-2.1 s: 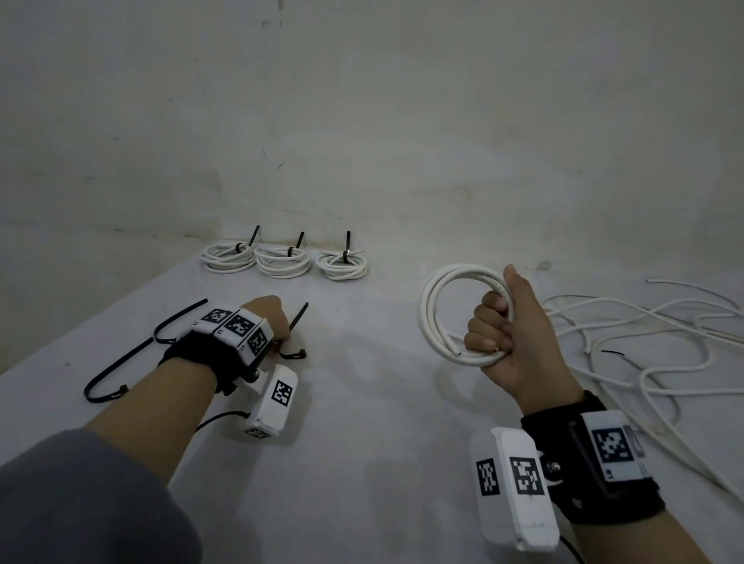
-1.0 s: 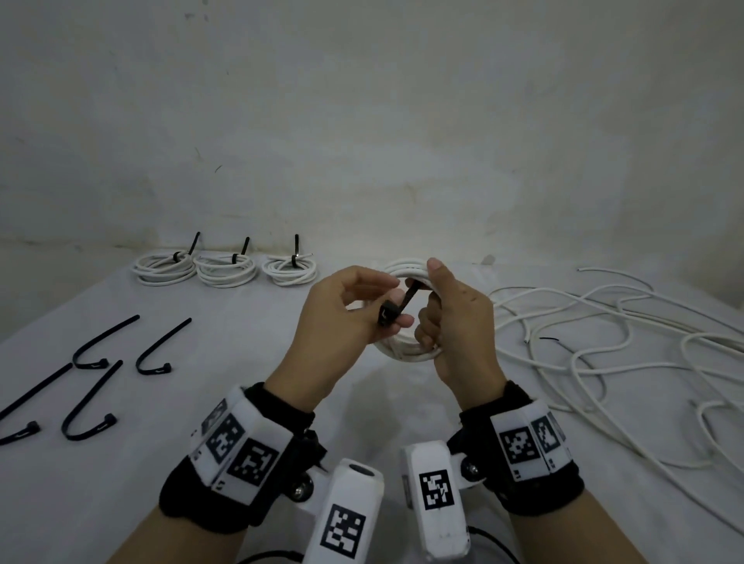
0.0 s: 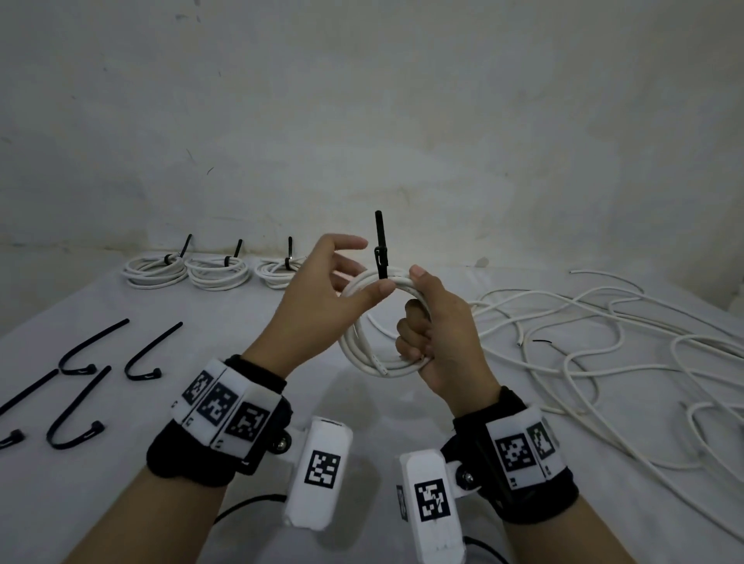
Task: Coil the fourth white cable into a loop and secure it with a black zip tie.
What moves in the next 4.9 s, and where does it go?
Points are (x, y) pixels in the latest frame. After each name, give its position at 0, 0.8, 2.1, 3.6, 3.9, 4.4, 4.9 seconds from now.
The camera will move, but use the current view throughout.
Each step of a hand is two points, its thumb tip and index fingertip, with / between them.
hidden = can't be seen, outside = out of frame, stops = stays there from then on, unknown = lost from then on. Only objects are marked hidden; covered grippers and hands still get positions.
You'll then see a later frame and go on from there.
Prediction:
coiled white cable: (386, 323) (375, 358) (377, 356) (374, 374) (373, 383) (365, 378) (369, 375)
black zip tie: (381, 251) (372, 306) (380, 308) (375, 315) (376, 323) (372, 336) (376, 307)
left hand: (396, 282)/(373, 248) (374, 297)/(370, 305) (373, 300)/(375, 299) (370, 304)/(384, 324) (382, 303)/(387, 328) (371, 313)/(372, 332) (376, 308)/(379, 327)
right hand: (411, 270)/(408, 298) (397, 289)/(391, 287) (391, 302)/(389, 294) (384, 306)/(385, 294) (386, 305)/(381, 300) (366, 295)/(370, 298) (374, 259)/(381, 268)

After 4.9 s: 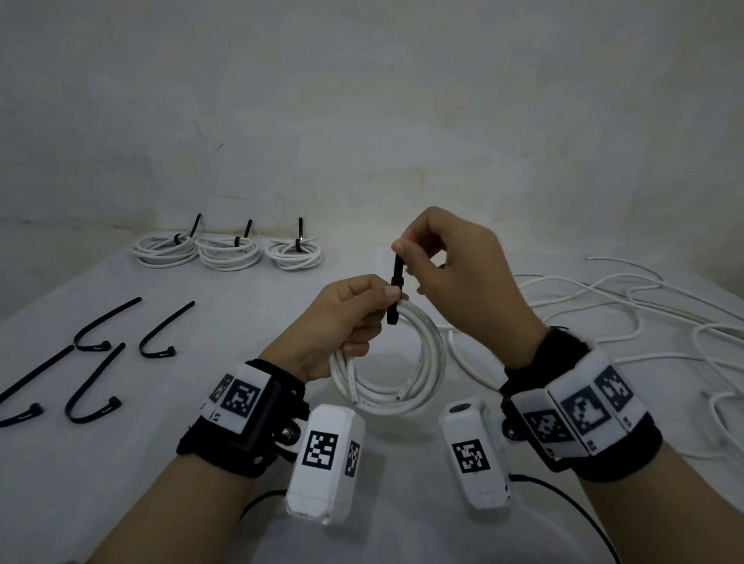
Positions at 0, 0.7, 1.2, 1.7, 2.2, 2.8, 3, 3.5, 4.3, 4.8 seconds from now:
coiled white cable: (388, 357) (381, 352) (378, 350) (374, 342) (372, 319) (380, 317) (384, 324) (380, 333) (383, 314) (384, 280)
black zip tie: (396, 287) (392, 290) (391, 279) (386, 265) (368, 249) (384, 252) (388, 259) (394, 269) (397, 248) (389, 219)
left hand: (396, 289)/(400, 308) (392, 290)/(390, 292) (388, 290)/(385, 295) (374, 279)/(367, 289) (358, 257)/(367, 262) (367, 269)/(374, 275) (370, 273)/(381, 281) (375, 282)/(386, 293) (370, 264)/(383, 264) (352, 266)/(357, 248)
right hand: (395, 238)/(402, 247) (392, 247)/(399, 249) (388, 255)/(402, 262) (390, 238)/(402, 245) (376, 286)/(375, 257) (387, 278)/(389, 270) (387, 254)/(392, 250) (394, 247)/(409, 253) (402, 224)/(415, 231) (401, 244)/(399, 262)

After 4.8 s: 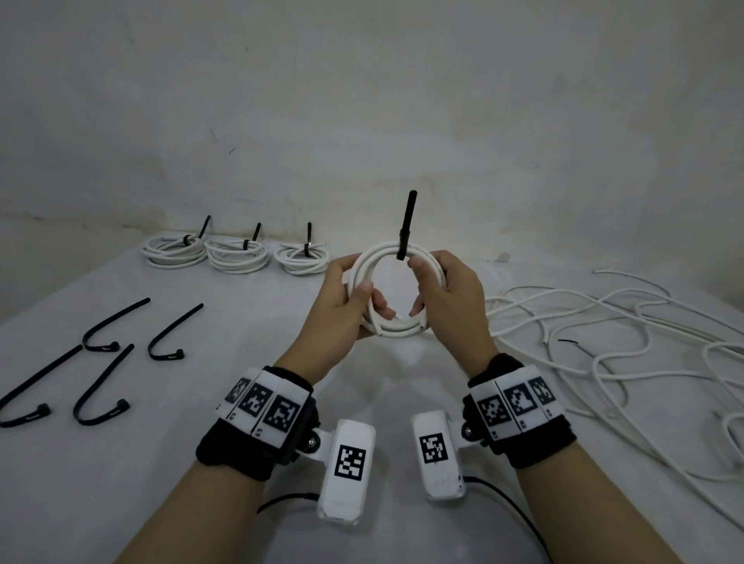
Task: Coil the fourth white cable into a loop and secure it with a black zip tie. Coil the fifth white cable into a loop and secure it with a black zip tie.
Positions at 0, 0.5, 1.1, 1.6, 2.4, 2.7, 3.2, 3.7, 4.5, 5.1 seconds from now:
coiled white cable: (396, 290) (368, 258) (366, 268) (371, 265) (375, 256) stops
black zip tie: (406, 229) (372, 220) (368, 242) (376, 240) (389, 221) stops
long white cable: hidden (458, 337) (453, 331) (455, 331) (422, 238) (432, 205) (369, 193) (407, 259) (444, 261) (432, 257)
left hand: (366, 274)/(371, 256) (345, 251)/(348, 244) (385, 256)/(346, 252) (380, 272)/(355, 250) (402, 211)/(376, 247) (383, 197)/(379, 236) (307, 169)/(328, 191) (393, 216)/(401, 249) (419, 215)/(438, 254) (421, 208)/(411, 234)
right hand: (416, 254)/(413, 272) (421, 336)/(416, 326) (434, 327)/(421, 323) (433, 326)/(421, 323) (436, 241)/(435, 239) (483, 216)/(474, 219) (432, 281)/(392, 262) (423, 284)/(429, 272) (450, 220)/(446, 232) (444, 216)/(437, 235)

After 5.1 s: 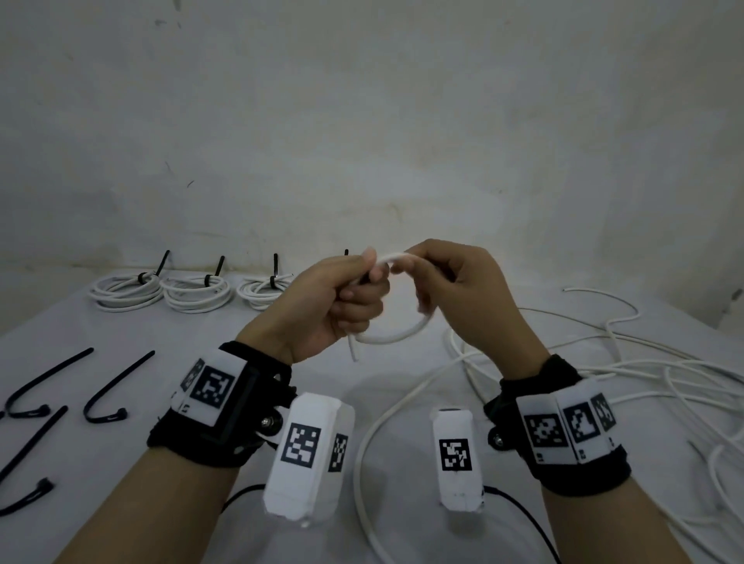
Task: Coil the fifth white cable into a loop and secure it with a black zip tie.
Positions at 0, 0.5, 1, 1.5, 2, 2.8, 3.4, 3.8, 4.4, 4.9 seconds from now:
long white cable: (393, 298) (302, 229) (305, 245) (312, 248) (367, 306) (374, 322) (361, 298) (363, 296) (342, 277) (303, 264)
left hand: (378, 246)/(368, 276) (253, 204)/(259, 220) (263, 217)/(281, 234) (278, 223)/(292, 242) (362, 274)/(369, 300) (382, 289)/(373, 311) (354, 260)/(349, 284) (347, 254)/(349, 278) (313, 234)/(321, 258) (273, 228)/(279, 249)
right hand: (403, 253)/(397, 273) (440, 287)/(427, 276) (410, 311)/(393, 313) (394, 324)/(392, 319) (379, 329)/(382, 326) (433, 330)/(430, 367) (517, 288)/(514, 300) (454, 297)/(447, 311) (522, 283)/(524, 289) (549, 322)/(554, 327)

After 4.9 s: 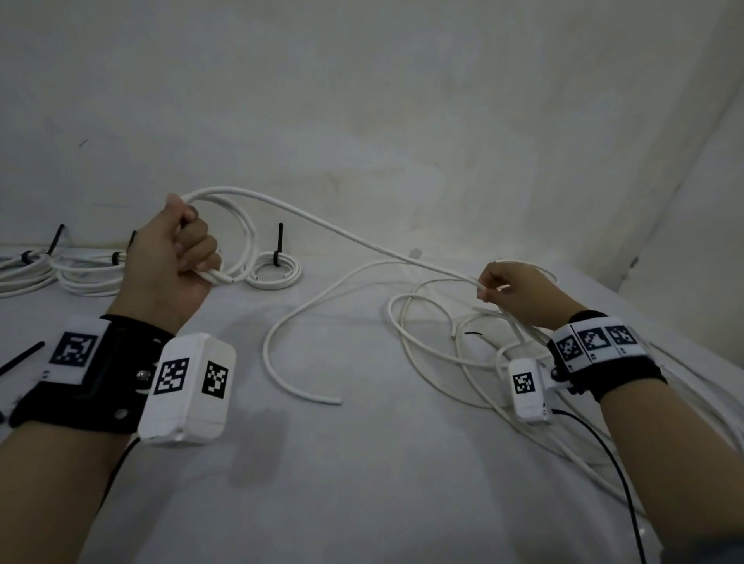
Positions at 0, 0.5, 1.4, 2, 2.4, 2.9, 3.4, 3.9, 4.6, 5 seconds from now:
long white cable: (221, 236) (256, 225) (303, 271) (286, 231) (383, 285) (430, 308) (480, 302) (486, 248) (361, 224) (331, 207)
left hand: (179, 195)/(187, 219) (204, 183)/(217, 208) (279, 207)/(280, 240) (242, 183)/(266, 205) (359, 231)/(385, 261) (408, 244)/(428, 278) (463, 239)/(459, 274) (470, 190)/(471, 220) (321, 184)/(331, 216) (286, 163)/(296, 197)
right hand: (478, 292)/(483, 296) (445, 310)/(425, 304) (466, 197)/(465, 198) (440, 288)/(389, 295) (410, 291)/(404, 294) (437, 249)/(422, 233) (475, 285)/(476, 275) (588, 322)/(575, 299) (588, 310)/(592, 294) (558, 320)/(555, 327)

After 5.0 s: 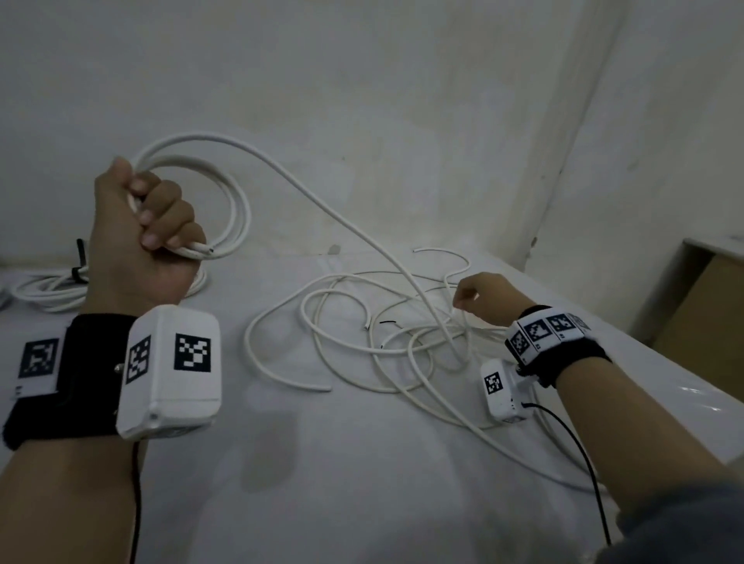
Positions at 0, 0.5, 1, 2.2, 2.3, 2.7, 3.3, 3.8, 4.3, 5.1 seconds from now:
long white cable: (192, 203) (222, 214) (230, 224) (287, 266) (288, 260) (261, 234) (249, 219) (248, 247) (298, 212) (246, 227)
left hand: (130, 158)/(141, 195) (175, 172)/(179, 196) (197, 177)/(207, 193) (278, 198)/(283, 237) (269, 188)/(275, 233) (261, 195)/(229, 209) (210, 149)/(226, 194) (205, 164)/(216, 225) (214, 244)/(235, 316) (174, 249)/(213, 226)
right hand: (459, 299)/(457, 306) (379, 208)/(371, 210) (408, 176)/(410, 181) (302, 203)/(297, 198) (306, 190)/(294, 179) (281, 188)/(253, 158) (275, 130)/(250, 184) (283, 170)/(272, 224) (355, 175)/(335, 212) (312, 184)/(285, 222)

